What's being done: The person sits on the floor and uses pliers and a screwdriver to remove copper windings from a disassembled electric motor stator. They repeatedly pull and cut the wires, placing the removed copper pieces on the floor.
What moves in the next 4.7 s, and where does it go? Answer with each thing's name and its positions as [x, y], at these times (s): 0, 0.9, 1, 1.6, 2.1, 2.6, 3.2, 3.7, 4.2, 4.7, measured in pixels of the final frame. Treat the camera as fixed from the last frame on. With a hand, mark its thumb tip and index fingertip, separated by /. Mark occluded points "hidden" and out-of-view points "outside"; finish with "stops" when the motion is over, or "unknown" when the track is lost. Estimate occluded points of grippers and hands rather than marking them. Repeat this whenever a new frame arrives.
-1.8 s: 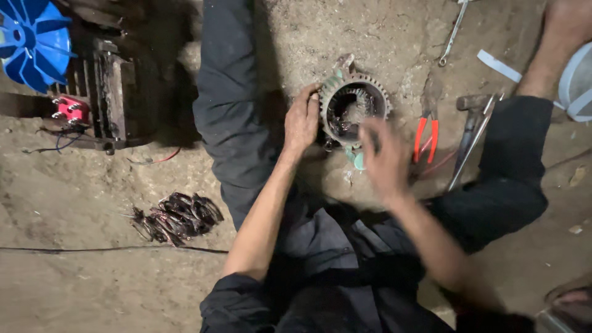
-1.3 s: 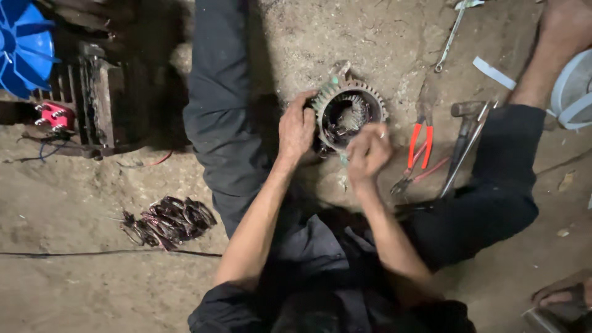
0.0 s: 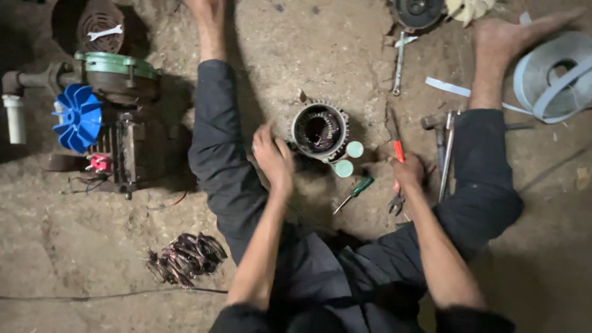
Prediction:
orange-handled cutting pliers: [397, 145] [362, 164] [361, 165] [355, 155] [354, 148] [358, 153] [358, 157] [347, 148] [360, 151] [350, 150]
left hand: [282, 143]/[278, 126] [346, 174]/[362, 186] [346, 167]/[364, 179] [344, 156]/[362, 158] [344, 135]/[364, 137] [345, 135]/[373, 138] [348, 139]/[367, 150] [340, 141]/[355, 143] [344, 148]/[359, 160] [342, 149]/[358, 153]
right hand: [392, 155]/[398, 157] [384, 164]/[377, 170] [377, 156]/[373, 165] [352, 159]/[352, 160] [342, 142]/[349, 154] [349, 167]/[362, 173] [356, 171]/[363, 180] [352, 158]/[355, 163] [367, 141]/[372, 150] [355, 147]/[349, 155]

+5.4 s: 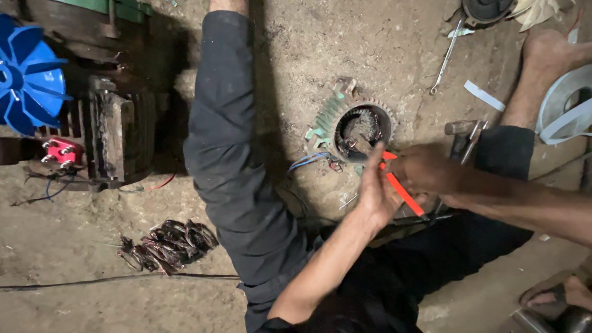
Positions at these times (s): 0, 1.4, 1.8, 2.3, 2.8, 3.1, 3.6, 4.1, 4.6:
orange-handled cutting pliers: [388, 165] [392, 179] [396, 186] [399, 180] [391, 161] [390, 160] [389, 159] [391, 166] [383, 168]
left hand: [377, 151]/[409, 159] [389, 165]/[412, 171] [391, 171]/[411, 185] [391, 166]/[408, 164] [387, 150]/[416, 156] [382, 164]/[406, 165] [379, 149]/[404, 154] [393, 156]/[410, 165] [408, 172]/[417, 186]
right hand: [395, 171]/[391, 176] [400, 216]/[401, 219] [409, 222]/[404, 216] [414, 216]/[409, 218] [406, 187]/[407, 192] [392, 162]/[390, 173] [392, 162]/[391, 172] [397, 189]/[399, 198] [394, 221]/[398, 225]

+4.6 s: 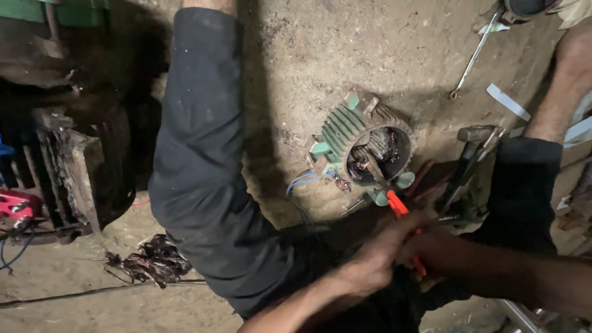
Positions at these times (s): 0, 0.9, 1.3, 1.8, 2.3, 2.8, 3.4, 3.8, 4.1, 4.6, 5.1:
orange-handled cutting pliers: [392, 197] [364, 183] [446, 168] [452, 132] stops
green-handled screwdriver: [359, 203] [359, 203] [359, 203] [359, 203] [359, 203] [359, 203] [359, 203] [359, 203] [359, 203] [364, 195] [412, 207]
green finned motor stator: [368, 146] [368, 146] [368, 146] [379, 141] [367, 124] [369, 137] [378, 140] [375, 147] [377, 138] [378, 152] [378, 152]
left hand: [426, 216]/[432, 226] [365, 221]/[354, 209] [386, 206]/[385, 176] [382, 189]/[385, 151] [382, 185]/[370, 142] [381, 164]/[369, 144] [377, 159]/[345, 117] [343, 158]/[322, 129] [315, 188]/[308, 170] [332, 188]/[322, 183] [331, 194]/[332, 187]
right hand: [401, 255]/[406, 258] [375, 231]/[383, 219] [423, 185]/[422, 189] [389, 173]/[402, 146] [374, 151]/[377, 139] [380, 145]/[385, 134] [382, 152]/[434, 125] [394, 150]/[439, 116] [390, 135]/[419, 111] [376, 191]/[376, 178] [419, 223]/[415, 201]

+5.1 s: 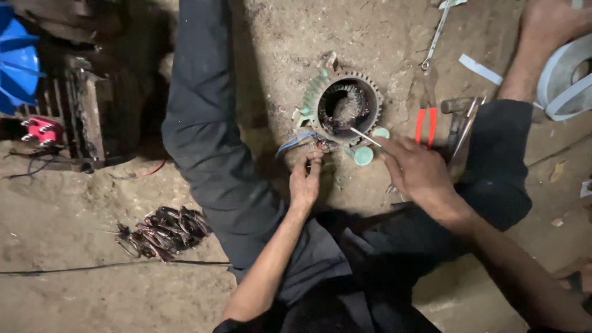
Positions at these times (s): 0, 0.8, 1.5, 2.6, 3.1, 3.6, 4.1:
green-handled screwdriver: [372, 141] [364, 133] [352, 171] [356, 147] [360, 145] [364, 138] [352, 139]
left hand: [317, 160]/[318, 156] [318, 158]/[319, 153] [352, 151]/[310, 98] stops
right hand: [384, 160]/[378, 141] [382, 166]/[373, 135] [352, 183]/[358, 163] [366, 162]/[367, 141] [374, 160]/[367, 142] [373, 149]/[365, 135] [363, 165]/[360, 136]

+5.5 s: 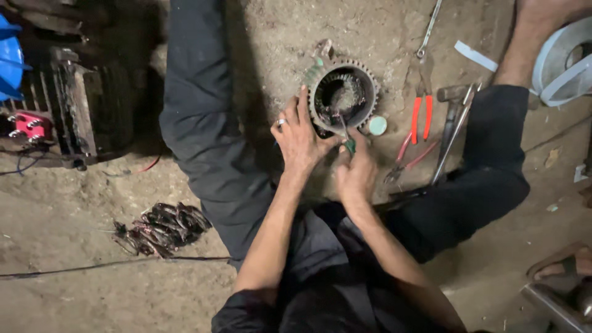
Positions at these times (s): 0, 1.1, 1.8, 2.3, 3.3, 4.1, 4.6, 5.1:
orange-handled cutting pliers: [424, 100] [424, 100] [424, 100] [424, 100] [424, 100] [396, 162] [383, 160] [381, 147]
green-handled screwdriver: [348, 138] [354, 133] [349, 132] [351, 145] [354, 164] stops
left hand: [341, 140]/[301, 88] [347, 142]/[301, 87] [343, 142]/[301, 88] [348, 142]/[302, 88] [335, 157]/[312, 130] [382, 170]/[389, 171] [362, 168]/[376, 180] [358, 149]/[381, 156]
right hand: [345, 149]/[352, 129] [357, 143]/[358, 126] [346, 139]/[351, 125] [347, 114]/[349, 107] [405, 141]/[423, 132] [393, 183]/[388, 180] [413, 175]/[395, 161] [393, 138]/[388, 151]

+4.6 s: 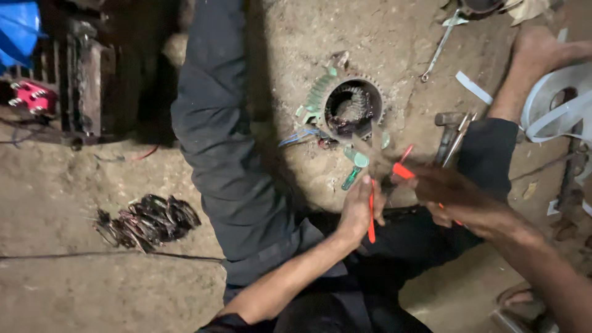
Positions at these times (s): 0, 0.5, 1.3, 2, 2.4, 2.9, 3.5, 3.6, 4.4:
orange-handled cutting pliers: [385, 173] [384, 161] [383, 152] [384, 148] [379, 165] [380, 163] [384, 173] [384, 170] [371, 163]
left hand: [367, 179]/[379, 192] [367, 161]/[388, 169] [367, 141]/[396, 143] [368, 171]/[381, 109] [372, 140]/[386, 146] [376, 137]/[381, 149] [368, 153]/[391, 165] [365, 154]/[391, 169] [349, 139]/[362, 149]
right hand: [422, 192]/[403, 176] [404, 154]/[396, 166] [392, 145]/[395, 145] [386, 161]/[388, 184] [373, 183]/[378, 198] [373, 178]/[370, 190] [386, 198]/[381, 204] [386, 191]/[380, 200] [373, 184]/[368, 187]

